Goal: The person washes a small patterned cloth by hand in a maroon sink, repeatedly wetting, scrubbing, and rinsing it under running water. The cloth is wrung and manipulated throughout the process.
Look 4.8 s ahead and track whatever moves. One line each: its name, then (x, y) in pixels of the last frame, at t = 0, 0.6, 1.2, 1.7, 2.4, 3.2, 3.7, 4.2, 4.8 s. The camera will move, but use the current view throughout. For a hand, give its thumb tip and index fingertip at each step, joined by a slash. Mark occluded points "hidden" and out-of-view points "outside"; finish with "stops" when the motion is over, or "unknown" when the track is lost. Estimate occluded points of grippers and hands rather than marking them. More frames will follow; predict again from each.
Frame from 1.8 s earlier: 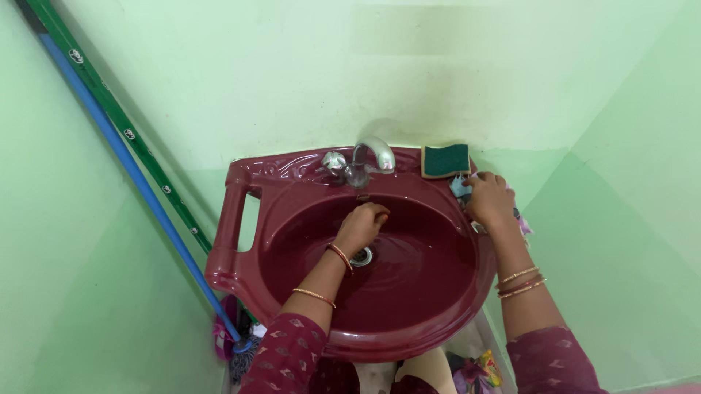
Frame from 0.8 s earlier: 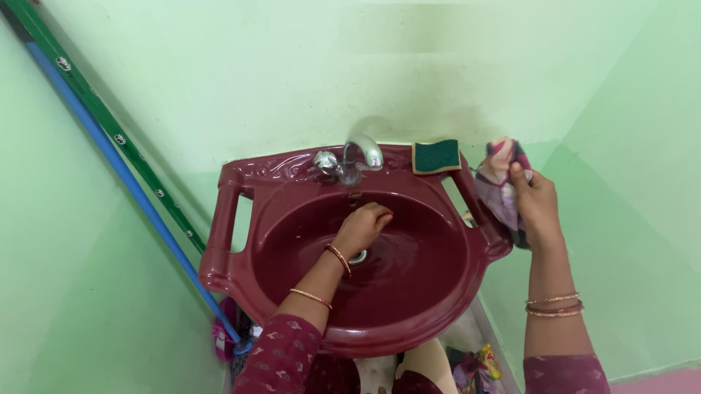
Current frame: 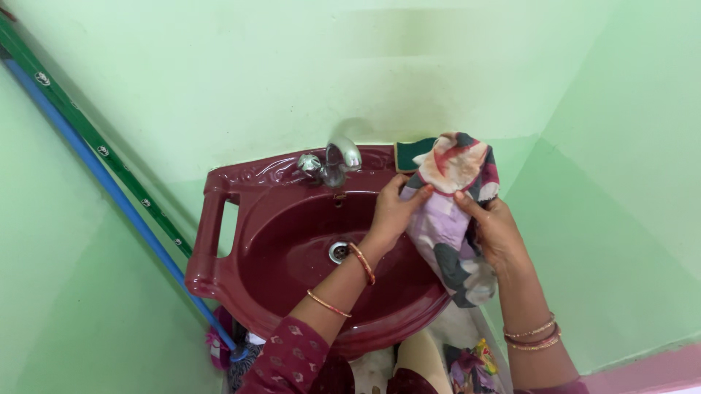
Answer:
patterned cloth: (452, 217) (426, 209) (403, 205) (404, 223) (402, 230) (406, 241) (407, 239) (418, 227) (376, 224)
left hand: (430, 188)/(423, 184) (398, 175)/(405, 179) (364, 168)/(371, 160) (367, 191)/(353, 175) (365, 242)/(381, 198) (368, 213)/(361, 203) (378, 242)/(358, 182) (384, 208)/(376, 195) (353, 217)/(352, 207)
right hand: (458, 194)/(454, 191) (457, 190)/(449, 179) (433, 202)/(427, 190) (443, 204)/(458, 176) (430, 261)/(421, 211) (445, 212)/(435, 213) (450, 208)/(441, 211) (414, 228)/(420, 203) (413, 228)/(431, 212)

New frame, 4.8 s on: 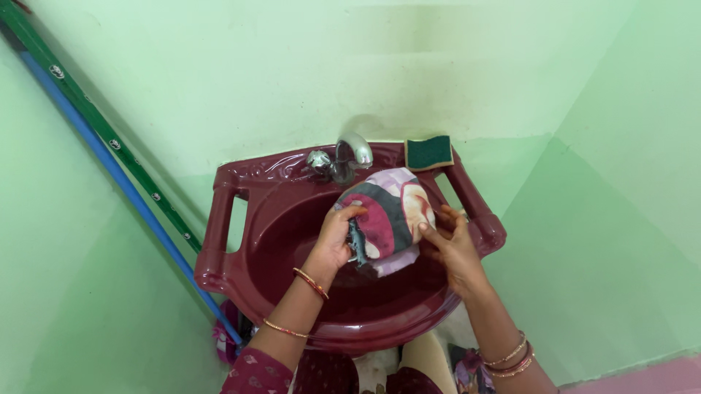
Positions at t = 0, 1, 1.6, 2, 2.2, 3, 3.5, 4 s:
patterned cloth: (387, 219) (411, 222) (406, 219) (406, 225) (404, 224) (404, 238) (403, 220) (414, 207)
left hand: (364, 210)/(363, 200) (394, 215)/(389, 198) (382, 206)/(382, 185) (384, 209)/(379, 192) (384, 209)/(376, 191) (367, 207)/(374, 198) (381, 214)/(371, 177) (401, 228)/(384, 187)
right hand: (424, 224)/(443, 207) (427, 228)/(443, 198) (460, 209)/(412, 218) (471, 201)/(420, 197) (419, 228)/(421, 207) (427, 231)/(430, 238) (439, 214)/(421, 212) (412, 223)/(430, 201)

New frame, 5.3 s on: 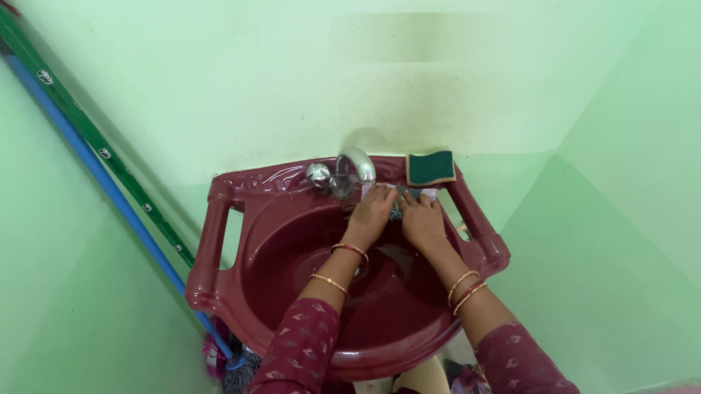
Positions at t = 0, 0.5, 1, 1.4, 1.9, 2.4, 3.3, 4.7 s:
patterned cloth: (399, 199) (391, 189) (391, 185) (389, 188) (388, 196) (384, 192) (428, 211) (383, 192)
left hand: (389, 202)/(394, 189) (380, 202)/(382, 187) (384, 193)/(387, 173) (380, 197)/(379, 182) (376, 199)/(376, 196) (374, 195)/(375, 183) (410, 230)/(428, 205) (376, 203)/(370, 188)
right hand: (409, 215)/(400, 195) (393, 203)/(388, 184) (404, 190)/(396, 173) (392, 199)/(386, 185) (392, 197)/(386, 191) (396, 202)/(384, 182) (435, 225)/(434, 212) (383, 203)/(378, 189)

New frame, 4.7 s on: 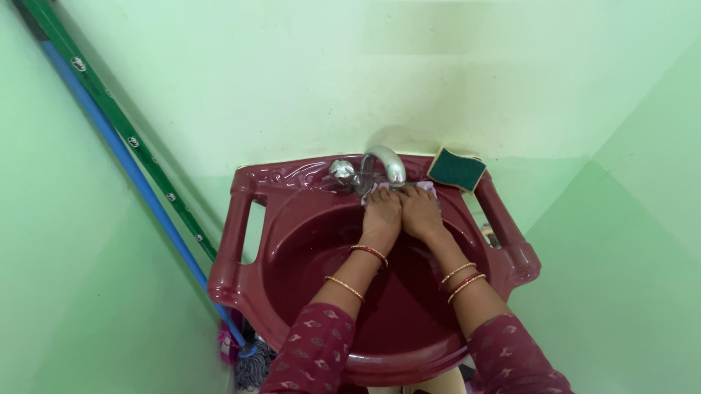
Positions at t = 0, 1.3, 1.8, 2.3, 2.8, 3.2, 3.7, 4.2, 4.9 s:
patterned cloth: (400, 195) (336, 188) (321, 201) (295, 213) (284, 235) (282, 243) (296, 216) (314, 200) (303, 201)
left hand: (392, 205)/(387, 190) (328, 201)/(328, 187) (318, 210)/(307, 195) (302, 228)/(286, 213) (298, 248)/(285, 245) (294, 265)/(291, 269) (295, 237)/(283, 222) (309, 219)/(301, 192) (301, 218)/(289, 191)
right hand: (399, 206)/(395, 191) (340, 197)/(339, 189) (325, 213)/(317, 195) (304, 234)/(293, 213) (297, 244)/(285, 236) (289, 254)/(278, 252) (317, 231)/(291, 215) (322, 215)/(316, 191) (311, 226)/(302, 199)

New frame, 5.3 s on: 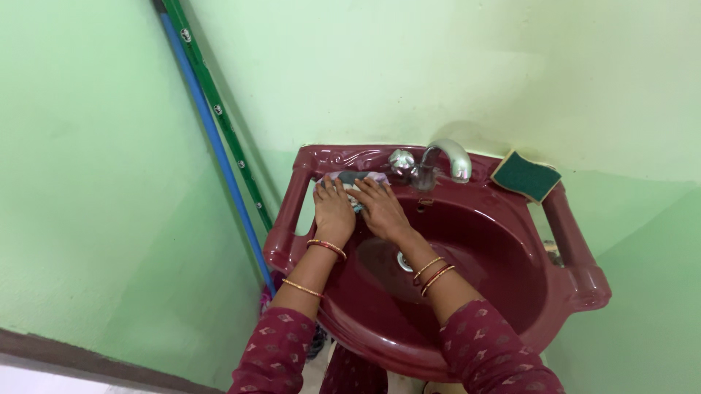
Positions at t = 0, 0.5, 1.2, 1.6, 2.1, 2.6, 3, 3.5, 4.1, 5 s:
patterned cloth: (350, 186) (328, 211) (350, 189) (375, 181) (363, 187) (337, 201) (326, 214) (320, 229) (319, 254) (350, 311)
left hand: (347, 202)/(334, 177) (332, 229)/(317, 212) (349, 205)/(337, 178) (376, 210)/(364, 171) (351, 202)/(354, 178) (332, 216)/(324, 194) (325, 234)/(313, 214) (314, 250)/(309, 230) (306, 289)/(306, 255) (320, 350)/(331, 306)
right hand: (361, 210)/(349, 189) (350, 228)/(331, 216) (366, 209)/(350, 188) (381, 202)/(377, 175) (376, 208)/(362, 182) (357, 221)/(334, 201) (348, 231)/(326, 220) (343, 243)/(319, 236) (341, 266)/(315, 262) (349, 341)/(340, 307)

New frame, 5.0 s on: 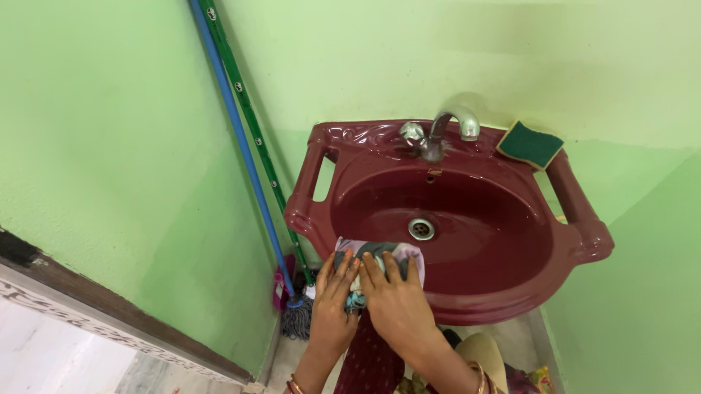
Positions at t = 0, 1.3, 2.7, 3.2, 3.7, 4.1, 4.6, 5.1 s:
patterned cloth: (375, 266) (353, 255) (367, 278) (404, 297) (450, 306) (448, 307) (476, 306) (518, 294)
left hand: (347, 302)/(358, 261) (331, 288)/(333, 247) (353, 298)/(342, 271) (393, 324)/(388, 291) (442, 342)/(441, 304) (440, 337)/(438, 302) (473, 349)/(478, 317) (513, 338)/(525, 300)
right hand: (375, 292)/(366, 262) (344, 291)/(338, 251) (353, 303)/(351, 269) (401, 320)/(397, 292) (451, 328)/(452, 301) (449, 331)/(449, 302) (484, 331)/(480, 303) (534, 317)/(528, 286)

